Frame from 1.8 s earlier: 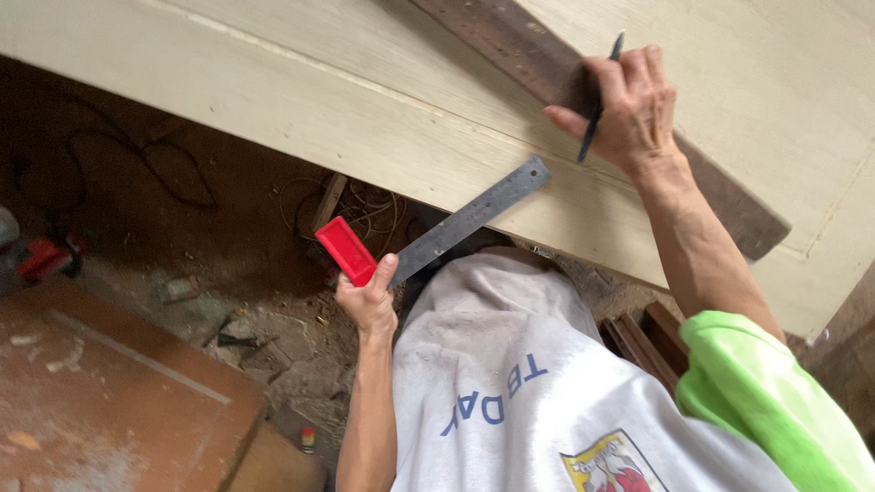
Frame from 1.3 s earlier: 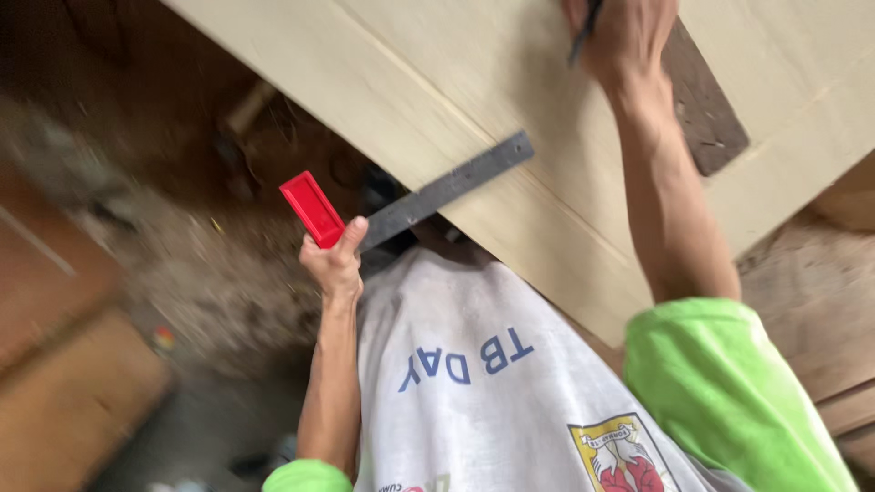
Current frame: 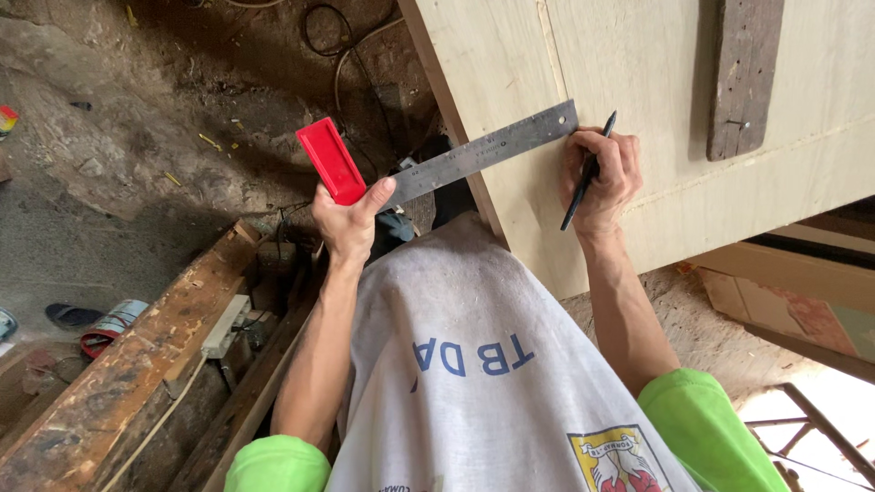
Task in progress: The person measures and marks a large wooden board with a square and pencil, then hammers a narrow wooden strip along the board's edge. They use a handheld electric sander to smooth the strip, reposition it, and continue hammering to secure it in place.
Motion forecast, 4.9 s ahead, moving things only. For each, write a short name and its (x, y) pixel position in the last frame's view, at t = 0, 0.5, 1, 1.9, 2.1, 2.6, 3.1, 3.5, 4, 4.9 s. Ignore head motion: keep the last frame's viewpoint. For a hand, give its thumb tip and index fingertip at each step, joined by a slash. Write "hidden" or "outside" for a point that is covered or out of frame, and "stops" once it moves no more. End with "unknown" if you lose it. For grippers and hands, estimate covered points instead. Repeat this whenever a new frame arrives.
metal try square with red handle: (437, 172) (440, 173) (438, 175) (438, 172) (438, 173) (437, 173) (441, 184) (723, 19) outside outside
black pencil: (589, 171) (591, 169) (591, 170) (630, 137) (627, 139) (621, 143) (642, 151) (752, 109) (817, 18) (809, 45)
long dark wooden strip: (746, 68) (746, 68) (746, 68) (746, 68) (746, 68) (746, 68) (746, 68) (746, 68) outside outside
left hand: (387, 181)/(361, 179) (389, 183)/(360, 179) (390, 182)/(357, 181) (389, 180)/(355, 184) (389, 181)/(355, 182) (390, 180)/(355, 184) (393, 178)/(359, 174) (647, 14)/outside (777, 21)/outside (579, 32)/(558, 51)
right hand: (578, 146)/(579, 137) (577, 139)/(580, 136) (579, 141)/(582, 136) (590, 112)/(594, 104) (590, 111)/(592, 105) (590, 110)/(593, 109) (598, 113)/(604, 104) (777, 46)/(747, 82) (800, 42)/outside (547, 152)/(617, 83)

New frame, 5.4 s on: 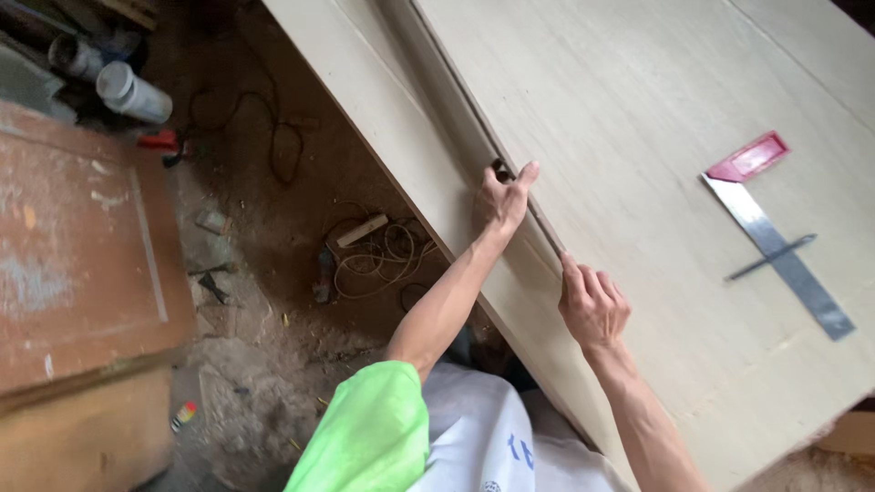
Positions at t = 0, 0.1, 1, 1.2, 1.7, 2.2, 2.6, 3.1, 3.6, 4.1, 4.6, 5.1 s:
long dark wooden strip: (465, 98) (451, 86) (453, 124) (439, 127) (412, 162) (394, 186) (398, 185) (390, 174) (311, 147) (243, 125) (245, 145) (265, 160)
claw hammer: (533, 3) (533, 11) (534, 86) (558, 144) (503, 221) (509, 266) (460, 287) (439, 287) (412, 212) (278, 143) (287, 120) (279, 171)
left hand: (533, 169)/(491, 169) (509, 159)/(471, 153) (473, 130)/(438, 140) (454, 136)/(413, 131) (447, 171)/(392, 161) (421, 230)/(427, 227) (417, 216)/(401, 222) (413, 234)/(423, 239) (345, 261)/(366, 263) (267, 270)/(303, 279) (308, 341)/(271, 319) (237, 403)/(171, 394)
right hand: (570, 270)/(565, 252) (540, 252)/(532, 227) (545, 105)/(542, 107) (551, 231)/(553, 208) (471, 268)/(499, 254) (518, 286)/(513, 282) (466, 292)/(463, 265) (454, 297)/(449, 277) (405, 217)/(421, 211) (261, 147)/(269, 139) (272, 94)/(279, 111) (268, 173)/(273, 174)

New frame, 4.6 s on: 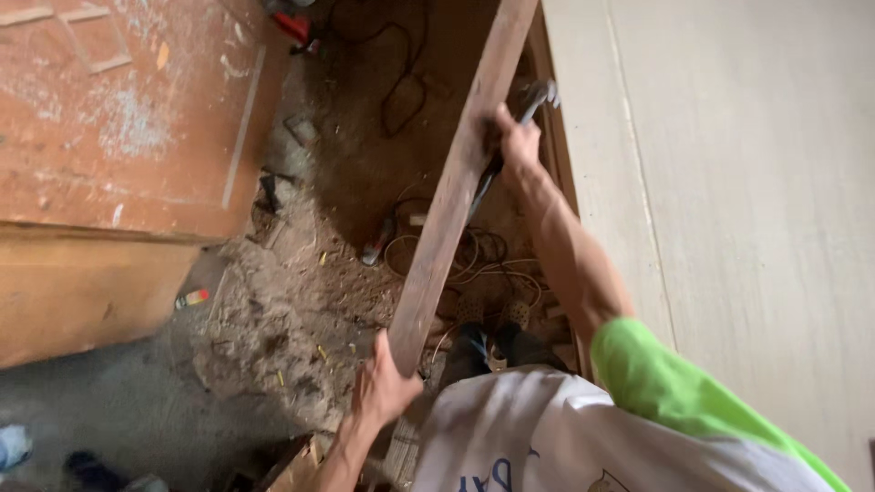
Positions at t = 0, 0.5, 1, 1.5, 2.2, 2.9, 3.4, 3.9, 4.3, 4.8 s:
long dark wooden strip: (465, 164) (461, 179) (549, 187) (579, 174) (659, 145) (649, 140) (622, 203) (618, 215) (624, 215) (634, 138)
claw hammer: (503, 148) (477, 206) (523, 252) (572, 299) (749, 235) (650, 203) (672, 184) (681, 142) (666, 130) (690, 278)
left hand: (412, 376)/(381, 329) (298, 378)/(247, 343) (571, 179)/(570, 131) (559, 185)/(576, 158) (580, 45)/(560, 45) (660, 146)/(641, 154) (640, 162)/(611, 143) (634, 164)/(622, 152) (639, 156)/(627, 137) (631, 30)/outside
right hand: (499, 110)/(490, 125) (456, 190)/(458, 191) (467, 202)/(472, 207) (545, 285)/(553, 276) (753, 222)/(754, 220) (655, 217)/(655, 218) (669, 155)/(683, 132) (675, 126)/(685, 108) (657, 149)/(667, 126) (632, 288)/(690, 265)

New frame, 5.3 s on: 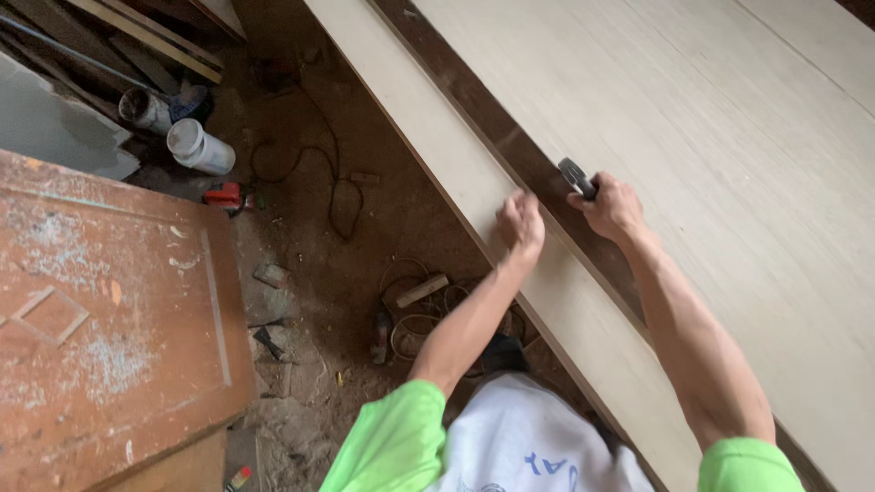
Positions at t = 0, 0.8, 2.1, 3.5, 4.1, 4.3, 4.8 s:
long dark wooden strip: (547, 178) (683, 352) (638, 350) (611, 287) (608, 301) (621, 326) (737, 445)
claw hammer: (591, 191) outside outside (842, 457) stops
left hand: (531, 196)/(522, 196) (721, 407)/(668, 377) (706, 419)/(686, 372) (748, 406)/(644, 397) (740, 437)/(684, 429) (735, 458)/(656, 430) outside
right hand: (572, 196)/(592, 196) outside outside (753, 474)/(760, 461) outside outside outside

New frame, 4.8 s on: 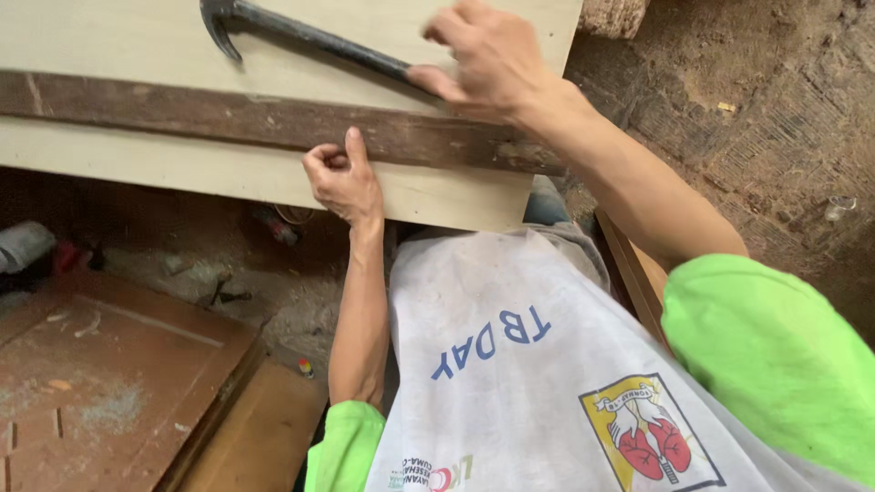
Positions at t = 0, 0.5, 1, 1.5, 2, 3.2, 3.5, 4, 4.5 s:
long dark wooden strip: (273, 120) (225, 114) (205, 124) (225, 127) (252, 131) (172, 125) (186, 125) (294, 142) (217, 128)
claw hammer: (328, 44) outside (318, 2) stops
left hand: (355, 131)/(341, 152) (301, 139)/(273, 153) (270, 100)/(208, 117) (273, 111)/(223, 122) (266, 109)/(212, 127) (229, 97)/(186, 123) (224, 96)/(174, 126) (246, 108)/(187, 127) (249, 112)/(189, 128)
right hand: (419, 75)/(445, 41) outside (543, 150)/(552, 145) (542, 166)/(551, 155) (542, 159)/(550, 149) (556, 111)/(573, 120) (552, 126)/(570, 131) (542, 155)/(551, 151) (551, 162)/(559, 159)

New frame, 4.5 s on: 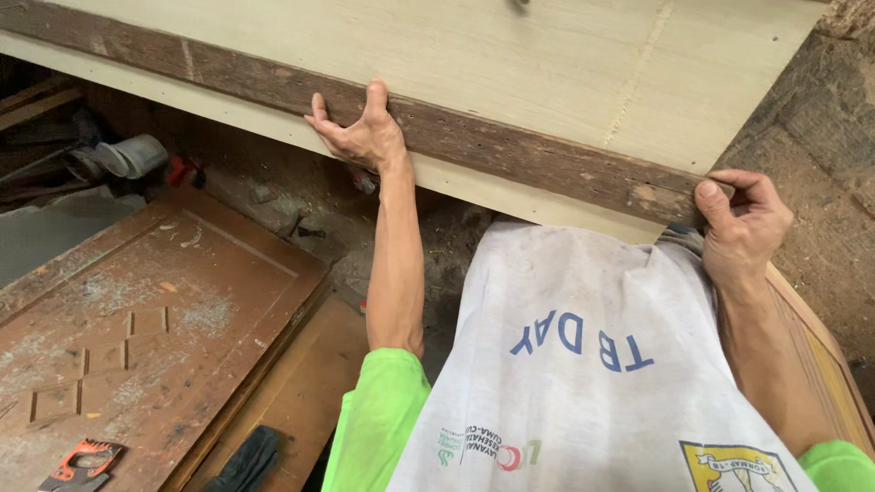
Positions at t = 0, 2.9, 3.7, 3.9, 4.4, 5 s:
long dark wooden strip: (349, 105) (390, 107) (390, 107) (390, 107) (390, 107) outside
claw hammer: (521, 3) hidden (232, 196) (169, 168) outside outside
left hand: (376, 86)/(315, 94) (447, 119)/(397, 111) (224, 162)/(227, 152) (199, 158)/(208, 151) outside outside

